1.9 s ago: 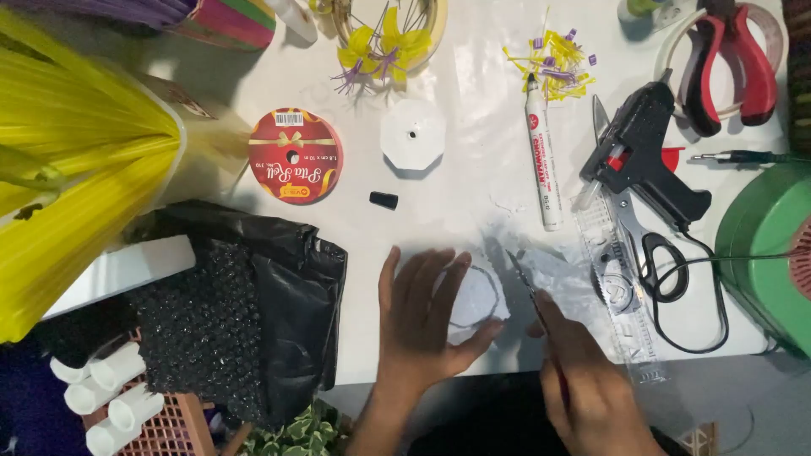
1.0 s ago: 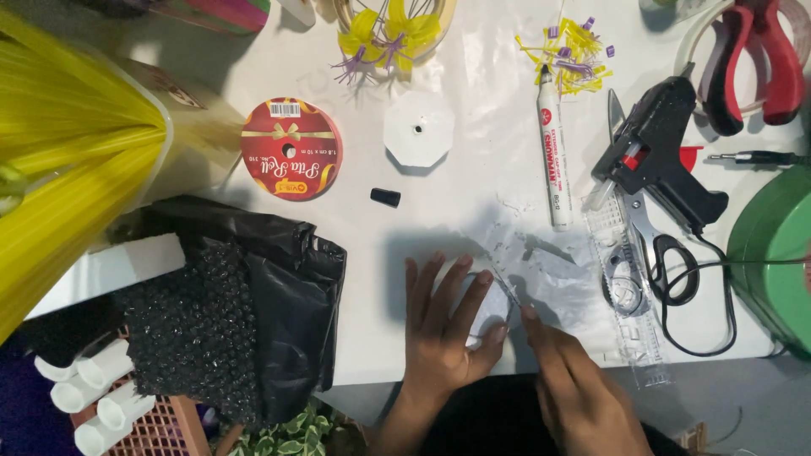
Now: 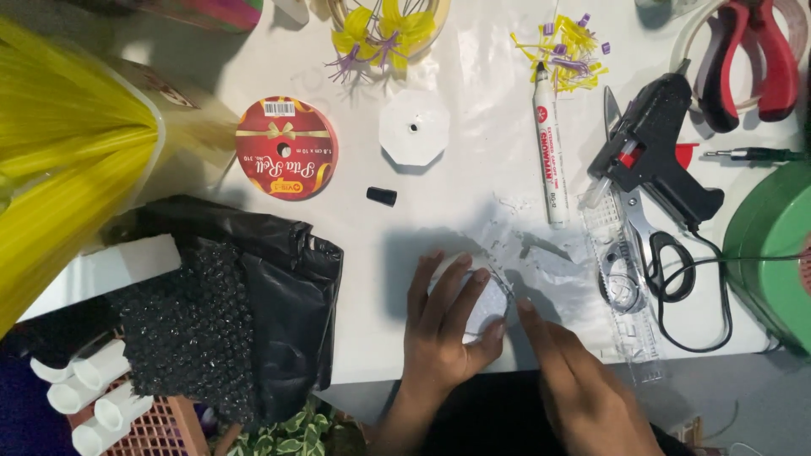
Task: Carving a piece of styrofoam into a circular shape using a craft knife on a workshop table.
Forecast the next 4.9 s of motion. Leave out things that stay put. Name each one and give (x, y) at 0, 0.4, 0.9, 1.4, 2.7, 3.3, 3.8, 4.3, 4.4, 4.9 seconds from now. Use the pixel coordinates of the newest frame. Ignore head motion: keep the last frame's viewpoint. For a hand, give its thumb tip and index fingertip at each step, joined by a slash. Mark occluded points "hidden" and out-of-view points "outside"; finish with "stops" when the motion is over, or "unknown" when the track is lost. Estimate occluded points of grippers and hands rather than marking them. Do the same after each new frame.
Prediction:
craft knife: (517, 301) (554, 311) (523, 313) (521, 308) (535, 291) (552, 301) (523, 321) (529, 316) (527, 312) (520, 304)
left hand: (499, 317)/(482, 277) (499, 318)/(482, 277) (499, 319)/(480, 276) (499, 322)/(479, 277) (496, 316)/(477, 275) (491, 317)/(459, 274) (487, 322)/(478, 281) (506, 332)/(477, 282) (506, 328)/(479, 280) (504, 321)/(480, 280)
right hand: (553, 383)/(521, 308) (579, 397)/(562, 317) (544, 385)/(535, 318) (550, 371)/(530, 320) (559, 363)/(540, 300) (569, 360)/(558, 308) (534, 381)/(531, 329) (541, 380)/(536, 324) (540, 380)/(534, 320) (538, 380)/(522, 307)

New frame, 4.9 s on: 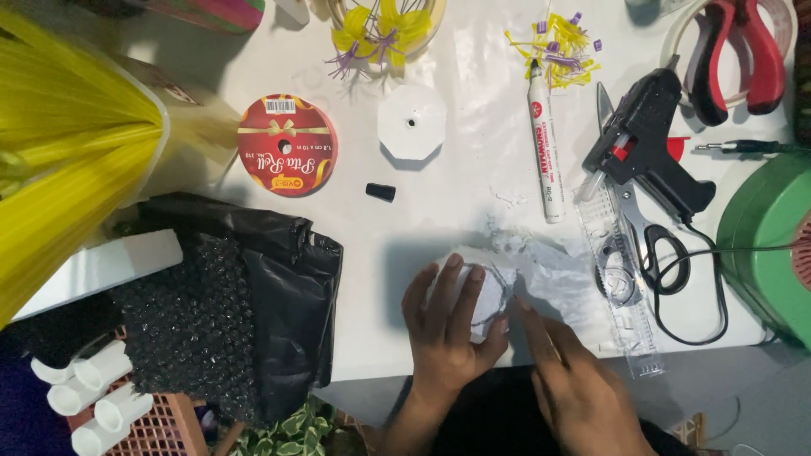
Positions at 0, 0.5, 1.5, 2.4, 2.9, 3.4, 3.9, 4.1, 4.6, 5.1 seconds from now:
right hand: (537, 375)/(521, 303) (538, 355)/(520, 307) (535, 358)/(517, 302) (529, 338)/(533, 310) (525, 337)/(525, 299) (537, 341)/(527, 307) (535, 341)/(532, 306) (523, 333)/(518, 293) (524, 331)/(520, 288) (531, 344)/(523, 293)

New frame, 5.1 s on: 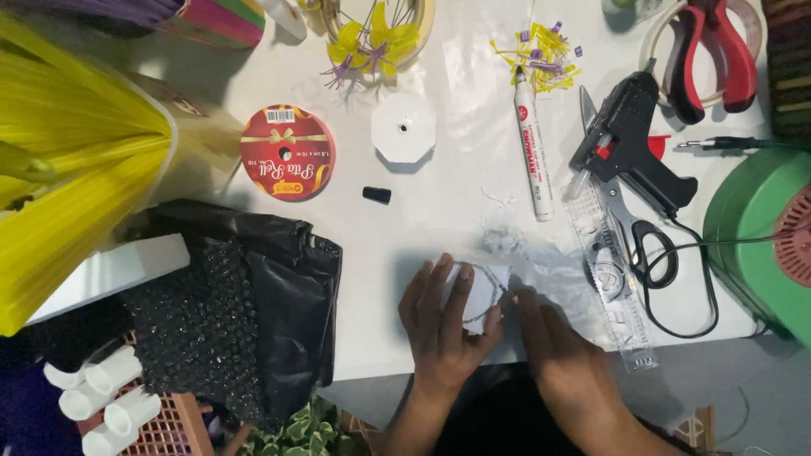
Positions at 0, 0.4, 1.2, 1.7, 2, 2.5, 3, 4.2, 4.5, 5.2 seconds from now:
white styrofoam piece with drawn circle: (470, 294) (470, 294) (465, 299) (465, 303) (465, 307) (463, 311) (456, 308) (476, 306) stops
craft knife: (509, 293) (514, 295) (507, 298) (510, 303) (513, 309) (509, 309) (541, 298) (537, 317) (528, 320) (527, 319)
white styrofoam offcut: hidden hidden (499, 273) (502, 276) (504, 285) (500, 286) (536, 212) stops
left hand: (494, 304)/(467, 272) (494, 306)/(467, 272) (495, 307)/(463, 273) (498, 312)/(464, 282) (500, 312)/(463, 287) (496, 319)/(457, 292) (489, 309)/(447, 288) (494, 324)/(476, 280) (500, 321)/(484, 281) (502, 320)/(485, 281)
right hand: (528, 340)/(519, 290) (540, 340)/(526, 292) (524, 339)/(515, 289) (526, 344)/(517, 295) (532, 340)/(517, 295) (527, 345)/(516, 298) (549, 337)/(544, 299) (547, 354)/(542, 316) (533, 357)/(530, 313) (535, 358)/(529, 318)

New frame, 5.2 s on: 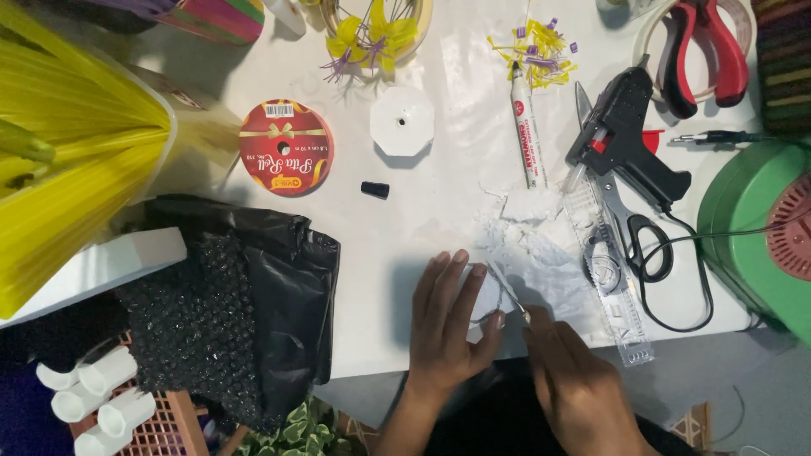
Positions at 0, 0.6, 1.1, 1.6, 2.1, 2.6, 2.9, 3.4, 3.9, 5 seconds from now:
craft knife: (522, 312) (524, 314) (521, 307) (524, 307) (542, 315) (542, 307) (521, 313) stops
left hand: (497, 311)/(480, 272) (497, 311)/(479, 271) (497, 309)/(480, 272) (500, 310)/(482, 273) (501, 317)/(479, 272) (477, 335)/(439, 279) (492, 310)/(469, 271) stops
right hand: (530, 350)/(524, 311) (532, 356)/(530, 312) (529, 357)/(529, 303) (537, 358)/(532, 300) (550, 356)/(545, 311) (548, 342)/(541, 304) (530, 348)/(523, 307) (528, 344)/(519, 306) (528, 343)/(523, 306) (539, 358)/(525, 307)

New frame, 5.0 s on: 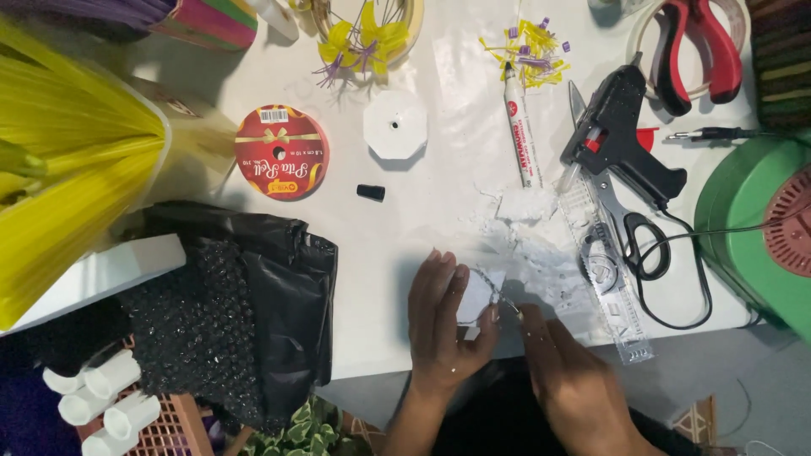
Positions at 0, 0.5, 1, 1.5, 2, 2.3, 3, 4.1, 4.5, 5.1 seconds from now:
craft knife: (517, 313) (518, 311) (514, 304) (509, 297) (510, 297) (509, 297) (512, 301) (535, 281) (545, 288) (515, 308)
left hand: (487, 307)/(463, 271) (488, 303)/(463, 271) (488, 305)/(461, 272) (487, 305)/(462, 273) (489, 306)/(461, 272) (487, 307)/(462, 274) (496, 304)/(464, 276) (463, 326)/(452, 281) (480, 318)/(466, 276) (474, 303)/(470, 269)
right hand: (537, 356)/(522, 306) (532, 352)/(524, 306) (532, 343)/(521, 299) (533, 336)/(514, 289) (529, 344)/(515, 292) (536, 343)/(516, 293) (547, 356)/(520, 296) (550, 315)/(547, 328) (557, 322)/(553, 338) (524, 353)/(516, 308)

